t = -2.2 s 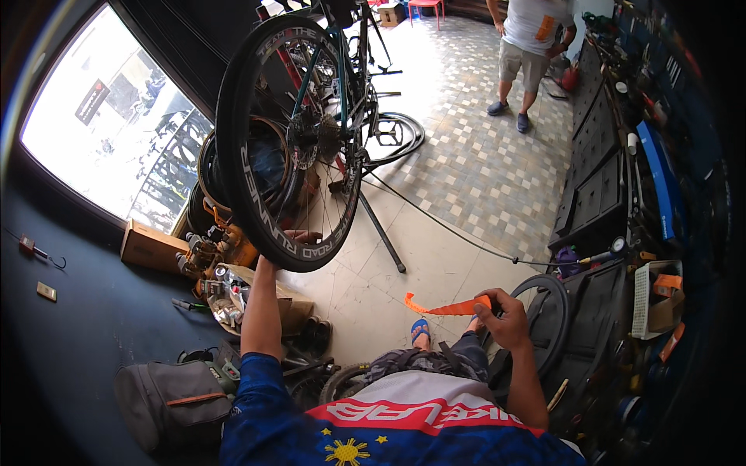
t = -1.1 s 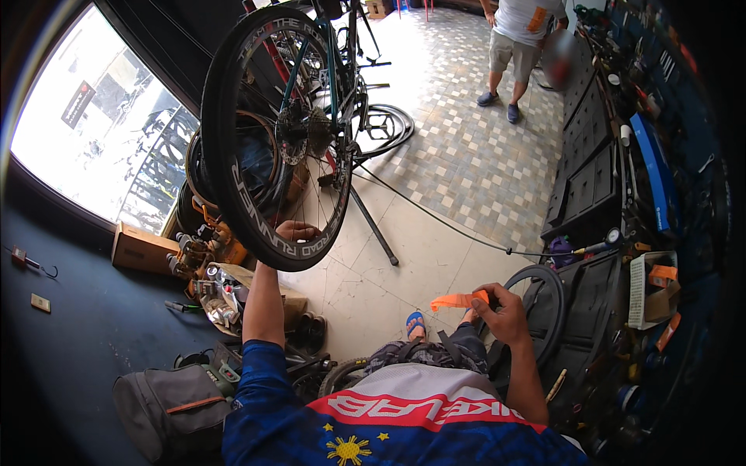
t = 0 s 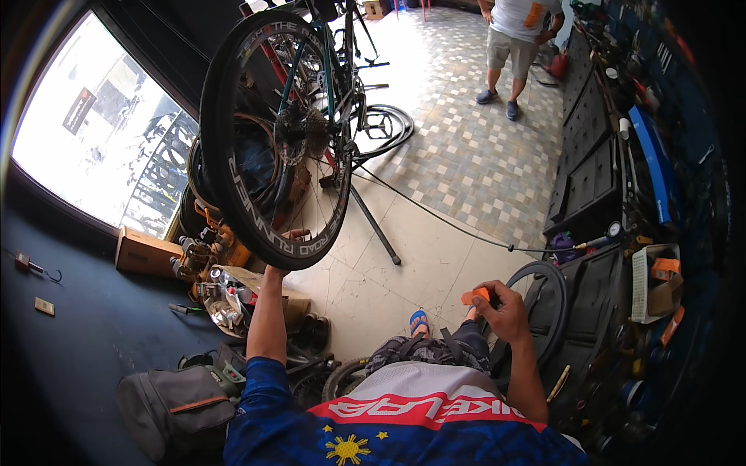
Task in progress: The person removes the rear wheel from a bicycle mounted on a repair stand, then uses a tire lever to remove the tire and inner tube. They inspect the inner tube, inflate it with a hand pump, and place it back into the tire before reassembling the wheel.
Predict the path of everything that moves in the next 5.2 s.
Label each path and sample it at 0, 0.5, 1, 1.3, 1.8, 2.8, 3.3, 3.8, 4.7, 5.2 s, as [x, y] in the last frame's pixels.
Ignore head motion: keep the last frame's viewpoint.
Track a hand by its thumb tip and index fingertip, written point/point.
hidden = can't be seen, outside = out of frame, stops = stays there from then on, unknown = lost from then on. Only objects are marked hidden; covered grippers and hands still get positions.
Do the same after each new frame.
left hand: [293, 232]/[306, 230] [303, 232]/[307, 232] [303, 232]/[307, 234] [300, 231]/[305, 231] [295, 233]/[300, 230] [312, 223]/[313, 221] [308, 227]/[311, 227] [306, 232]/[310, 231] [306, 231]/[310, 233] [302, 226]/[308, 228]

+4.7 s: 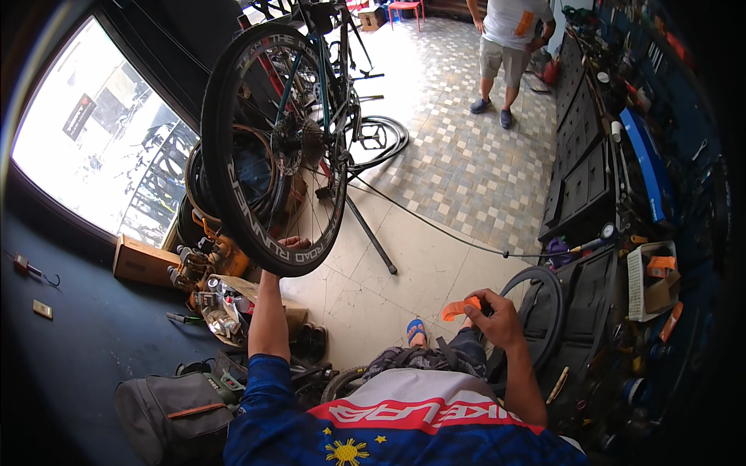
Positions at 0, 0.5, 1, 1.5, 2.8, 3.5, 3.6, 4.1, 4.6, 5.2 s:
orange inner tube: [462, 308] [463, 303] [448, 303] [446, 309] [447, 291] [448, 281] [445, 286] [442, 291] [439, 291] [462, 302]
left hand: [303, 240]/[307, 242] [298, 235]/[305, 237] [296, 277]/[278, 271] [297, 274]/[279, 265] [433, 300]/[428, 268] [464, 285]/[460, 276] [463, 288]/[461, 278] [457, 288]/[457, 282] [455, 290]/[455, 283] [474, 304]/[477, 297]
right hand: [466, 308]/[470, 302] [466, 308]/[471, 301] [452, 305]/[456, 297] [452, 310]/[457, 302] [444, 302]/[442, 278] [480, 288]/[477, 272] [480, 287]/[477, 275] [478, 284]/[474, 286] [474, 289]/[475, 283] [498, 301]/[498, 301]

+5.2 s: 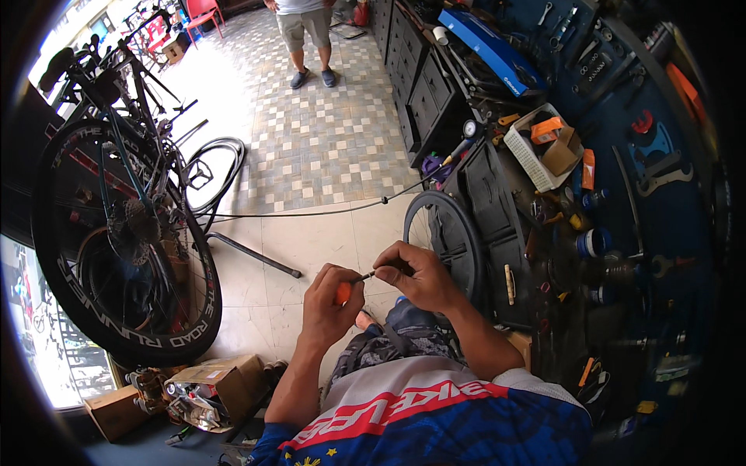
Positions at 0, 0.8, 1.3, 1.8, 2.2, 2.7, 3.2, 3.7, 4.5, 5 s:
orange inner tube: [344, 292] [476, 282] [503, 295] [499, 301] [501, 301] [514, 297] [498, 301] [488, 305] [458, 307] [324, 359]
left hand: [359, 286]/[356, 278] [487, 290]/[490, 266] [505, 300]/[507, 289] [491, 301]/[486, 301] [501, 294]/[493, 295] [518, 301]/[514, 290] [494, 306]/[497, 300] [482, 304]/[490, 298] [462, 286]/[458, 285] [297, 343]/[297, 347]
right hand: [377, 273]/[381, 269] [514, 283]/[502, 277] [525, 299]/[524, 289] [510, 307]/[511, 294] [515, 302]/[518, 294] [530, 301]/[533, 292] [523, 306]/[525, 297] [531, 283]/[534, 271] [522, 275]/[525, 272] [323, 307]/[324, 302]

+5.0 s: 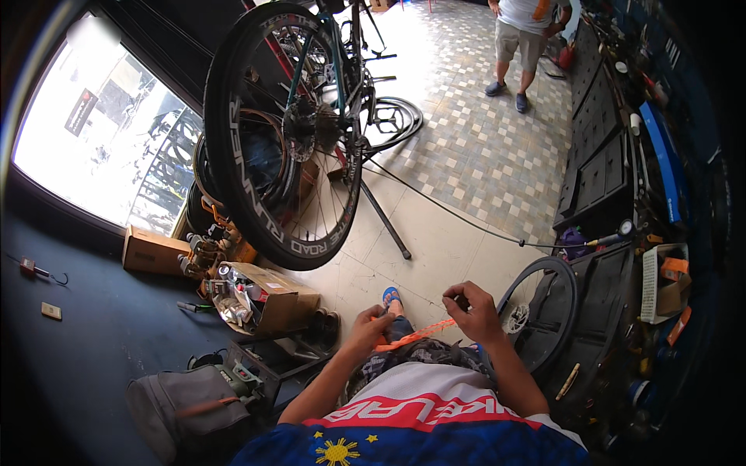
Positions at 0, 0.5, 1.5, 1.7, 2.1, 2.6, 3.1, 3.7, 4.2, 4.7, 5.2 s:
orange inner tube: [402, 341] [380, 317] [333, 263] [332, 258] [318, 252] [301, 245] [334, 269] [338, 252] [343, 236] [347, 249] [331, 254]
left hand: [391, 314]/[387, 317] [308, 241]/[316, 238] [317, 240]/[322, 250] [313, 238]/[320, 246] [319, 237]/[325, 246] [305, 223]/[310, 230] [308, 251]/[315, 245] [308, 254]/[308, 242] [304, 269]/[300, 253] [310, 274]/[303, 257] [303, 262]/[306, 255]
right hand: [447, 301]/[450, 297] [343, 250]/[347, 248] [339, 237]/[342, 237] [340, 239]/[342, 239] [336, 239]/[339, 240] [330, 242]/[332, 239] [315, 241]/[316, 238] [314, 246]/[308, 234] [311, 264]/[304, 243] [315, 264]/[308, 244] [319, 269]/[319, 254]

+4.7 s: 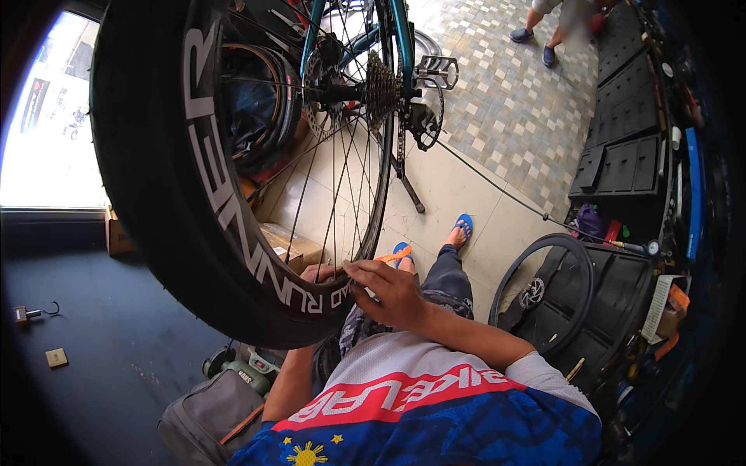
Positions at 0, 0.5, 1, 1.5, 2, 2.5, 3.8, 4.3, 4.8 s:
orange inner tube: [390, 256] [369, 263] [348, 270] [328, 276] [341, 259] [329, 258] [365, 288] [352, 302] [381, 317]
black bicycle wheel with Road Runner lettering: [301, 96] [304, 96] [304, 97] [303, 97] [304, 94] [308, 92] [316, 92] [322, 95] [311, 86]
left hand: [344, 289]/[334, 269] [337, 278]/[338, 267] [341, 284]/[340, 265] [328, 239]/[337, 245] [331, 210]/[342, 226] [311, 218]/[333, 237] [343, 283]/[336, 269] [341, 285]/[342, 287] [377, 285]/[391, 271]
right hand: [356, 288]/[349, 268] [360, 290]/[358, 270] [360, 291]/[355, 268] [360, 246]/[349, 225] [339, 239]/[341, 217] [344, 240]/[340, 233] [328, 258]/[358, 259] [337, 257]/[357, 260] [384, 252]/[387, 241]

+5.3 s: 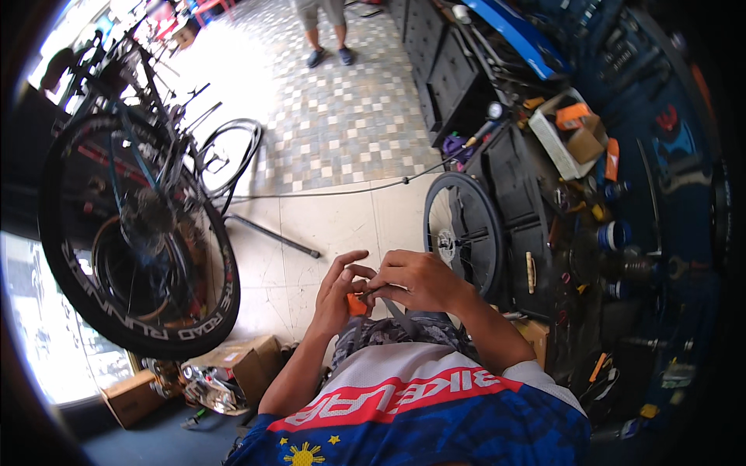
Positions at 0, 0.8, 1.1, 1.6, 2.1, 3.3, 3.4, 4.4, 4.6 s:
orange inner tube: [356, 304] [517, 245] [523, 247] [511, 248] [510, 253] [492, 279] stops
left hand: [347, 271]/[364, 258] [510, 253]/[513, 238] [519, 249]/[516, 240] [511, 250]/[501, 227] [506, 256]/[502, 233] [490, 278]/[490, 262] [489, 277]/[489, 261] [487, 280]/[485, 265] [487, 281]/[480, 267]
right hand: [380, 294]/[376, 284] [543, 247]/[545, 234] [553, 239]/[557, 219] [529, 254]/[524, 237] [535, 261]/[530, 250] [550, 271]/[547, 266] [554, 267]/[552, 263] [514, 260]/[512, 272] [513, 264]/[512, 268]

